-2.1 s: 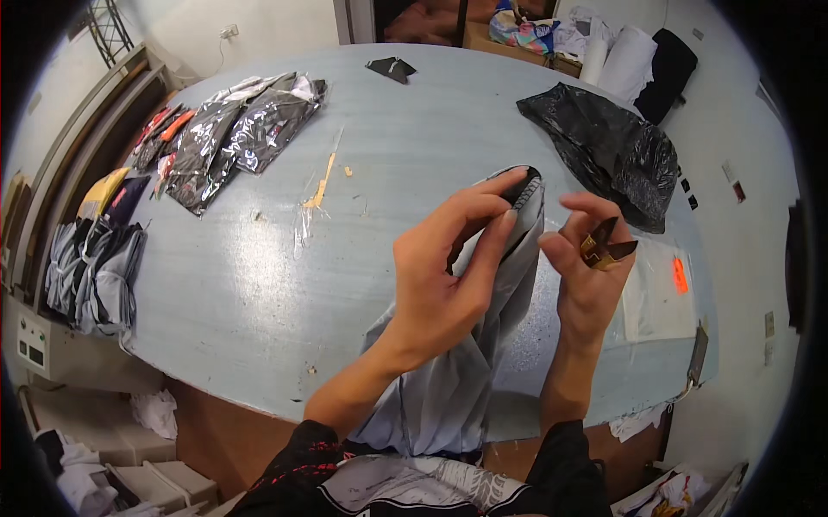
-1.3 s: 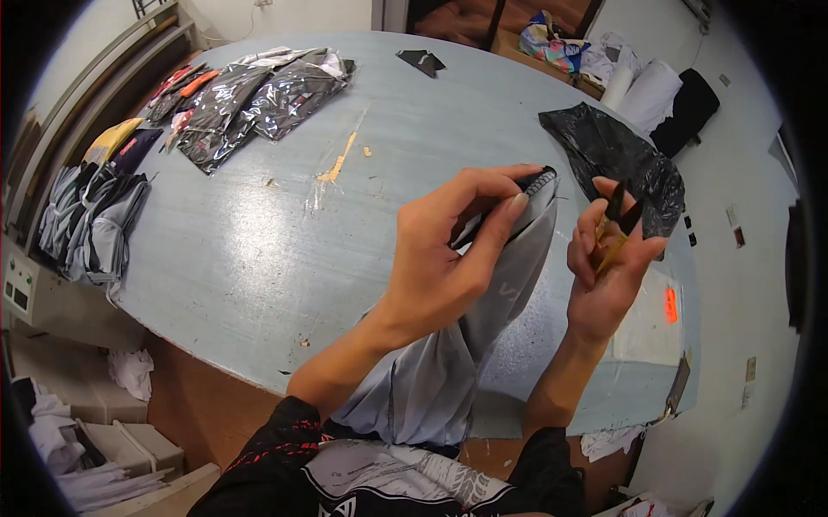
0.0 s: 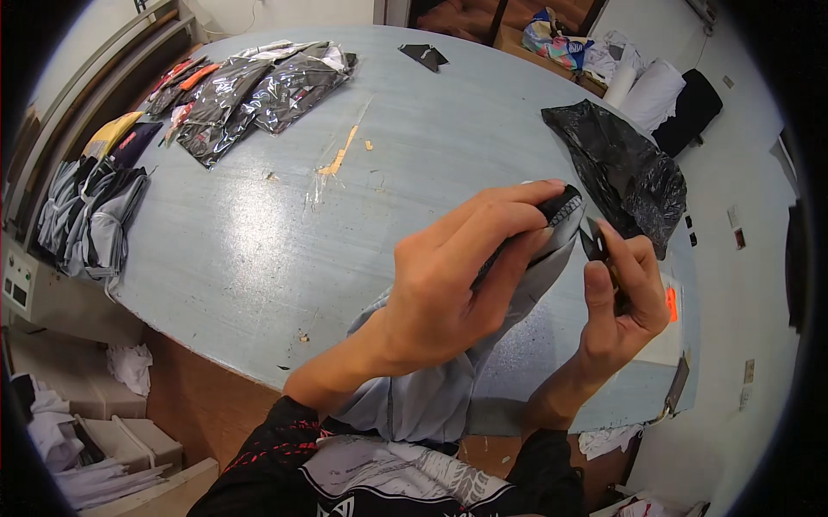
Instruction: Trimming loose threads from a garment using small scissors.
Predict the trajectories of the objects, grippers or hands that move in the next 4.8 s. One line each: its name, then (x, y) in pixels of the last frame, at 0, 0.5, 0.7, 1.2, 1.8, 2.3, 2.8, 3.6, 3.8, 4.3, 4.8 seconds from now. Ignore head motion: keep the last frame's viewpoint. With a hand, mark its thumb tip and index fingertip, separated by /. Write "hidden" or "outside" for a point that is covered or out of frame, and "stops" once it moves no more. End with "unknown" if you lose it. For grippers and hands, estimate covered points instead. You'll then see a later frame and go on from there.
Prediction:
left hand: (523, 230)/(535, 217) (523, 223)/(528, 219) (511, 203)/(514, 205) (509, 209)/(516, 200) (509, 197)/(512, 181) (520, 240)/(530, 215) (525, 257)/(537, 235) (516, 248)/(526, 225) (520, 247)/(530, 224) (529, 258)/(538, 237) (528, 247)/(532, 231)
right hand: (581, 261)/(605, 224) (616, 239)/(605, 198) (566, 226)/(568, 207) (585, 266)/(598, 190) (571, 244)/(578, 195) (570, 273)/(595, 211) (562, 285)/(593, 228) (582, 265)/(601, 216) (557, 270)/(587, 220) (587, 268)/(586, 210) (572, 243)/(580, 220)

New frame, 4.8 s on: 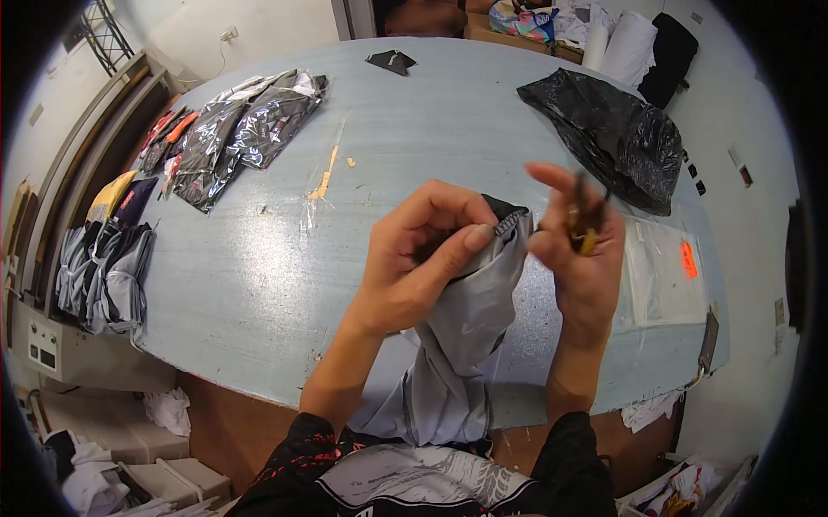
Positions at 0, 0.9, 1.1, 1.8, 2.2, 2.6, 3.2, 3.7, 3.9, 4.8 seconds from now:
left hand: (482, 237)/(484, 219) (485, 240)/(488, 223) (476, 232)/(477, 215) (429, 190)/(428, 146) (417, 184)/(403, 149) (379, 186)/(376, 155) (472, 269)/(481, 206) (432, 186)/(438, 163) (423, 187)/(427, 165) (452, 229)/(450, 204)
right hand: (533, 222)/(540, 196) (511, 239)/(520, 221) (548, 218)/(547, 207) (513, 192)/(506, 193) (455, 224)/(471, 222) (465, 231)/(502, 221) (576, 190)/(594, 200) (507, 214)/(515, 188) (502, 218)/(512, 178) (579, 158)/(581, 153)

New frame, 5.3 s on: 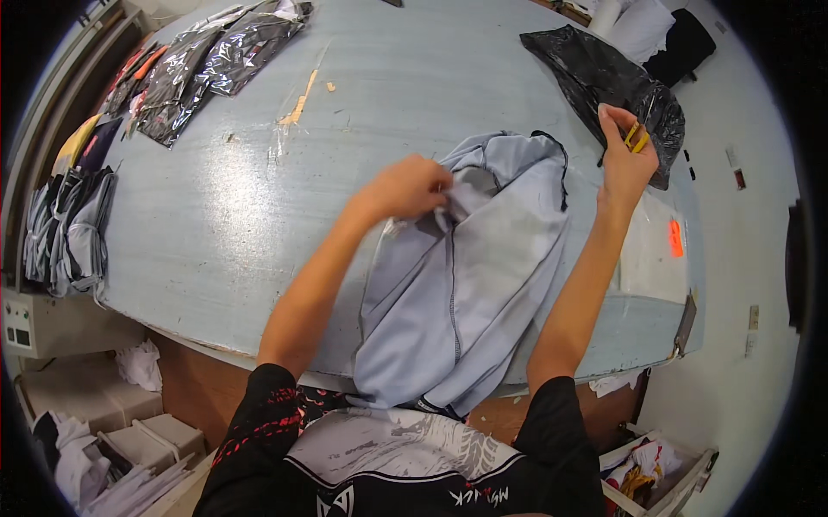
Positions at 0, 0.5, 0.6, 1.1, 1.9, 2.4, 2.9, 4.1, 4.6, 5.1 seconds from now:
left hand: (449, 199)/(441, 189) (396, 79)/(403, 111) (392, 86)/(393, 121) (445, 139)/(440, 125) (476, 171)/(457, 149) (454, 128)/(446, 123) (433, 107)/(415, 122) (469, 124)/(472, 127) (432, 70)/(462, 74) (468, 109)/(482, 101)
right hand: (605, 114)/(609, 112) (428, 140)/(433, 137) (436, 134)/(438, 137) (487, 103)/(495, 124) (510, 97)/(511, 119) (520, 96)/(518, 116) (440, 178)/(443, 127) (504, 143)/(517, 108) (600, 119)/(542, 86) (519, 199)/(547, 125)

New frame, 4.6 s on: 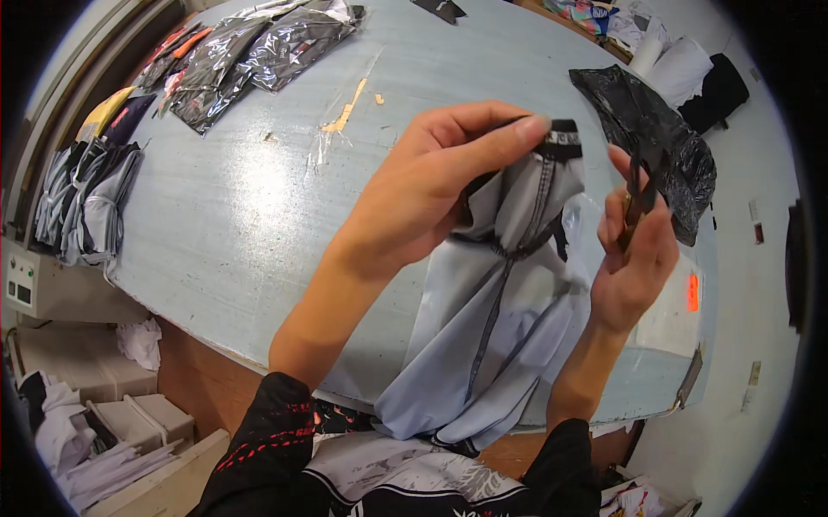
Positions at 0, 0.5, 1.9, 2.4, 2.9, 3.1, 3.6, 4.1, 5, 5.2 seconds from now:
left hand: (534, 128)/(556, 133) (565, 182)/(573, 170) (581, 186)/(590, 180) (577, 183)/(592, 175) (595, 195)/(610, 168) (592, 196)/(612, 169) (602, 214)/(620, 164) (600, 219)/(619, 170) (579, 180)/(582, 149) (579, 182)/(584, 151)
right hand: (674, 207)/(618, 153) (582, 273)/(627, 206) (605, 235)/(655, 186) (598, 265)/(646, 200) (603, 253)/(654, 213) (615, 253)/(655, 211) (609, 259)/(656, 219) (610, 244)/(663, 216) (607, 259)/(653, 212) (610, 262)/(655, 213)

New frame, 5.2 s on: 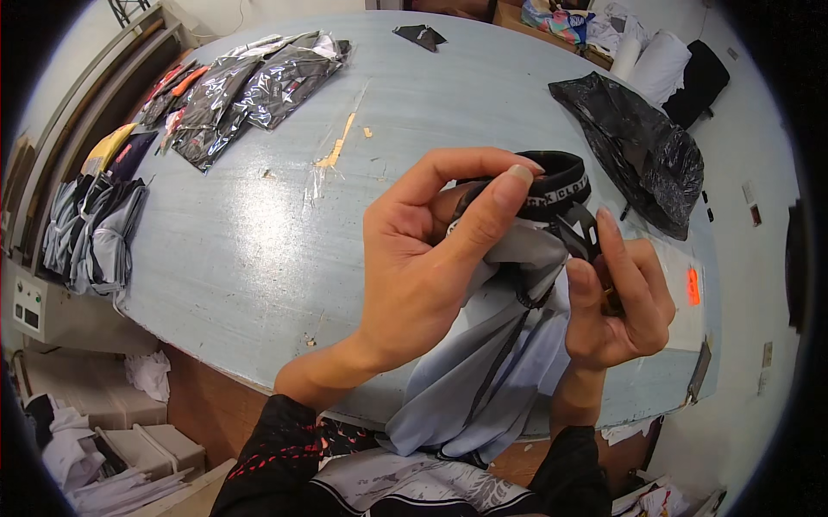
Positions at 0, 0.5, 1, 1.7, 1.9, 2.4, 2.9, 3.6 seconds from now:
left hand: (511, 191)/(520, 163) (516, 201)/(525, 171) (529, 207)/(535, 179) (520, 186)/(531, 170) (520, 187)/(528, 170) (522, 196)/(529, 177) (537, 215)/(543, 196) (531, 203)/(530, 166)
right hand: (565, 259)/(602, 207) (559, 259)/(602, 215) (561, 258)/(600, 220) (578, 248)/(614, 205) (563, 255)/(604, 209) (577, 256)/(618, 206) (559, 261)/(599, 209) (581, 258)/(612, 179)

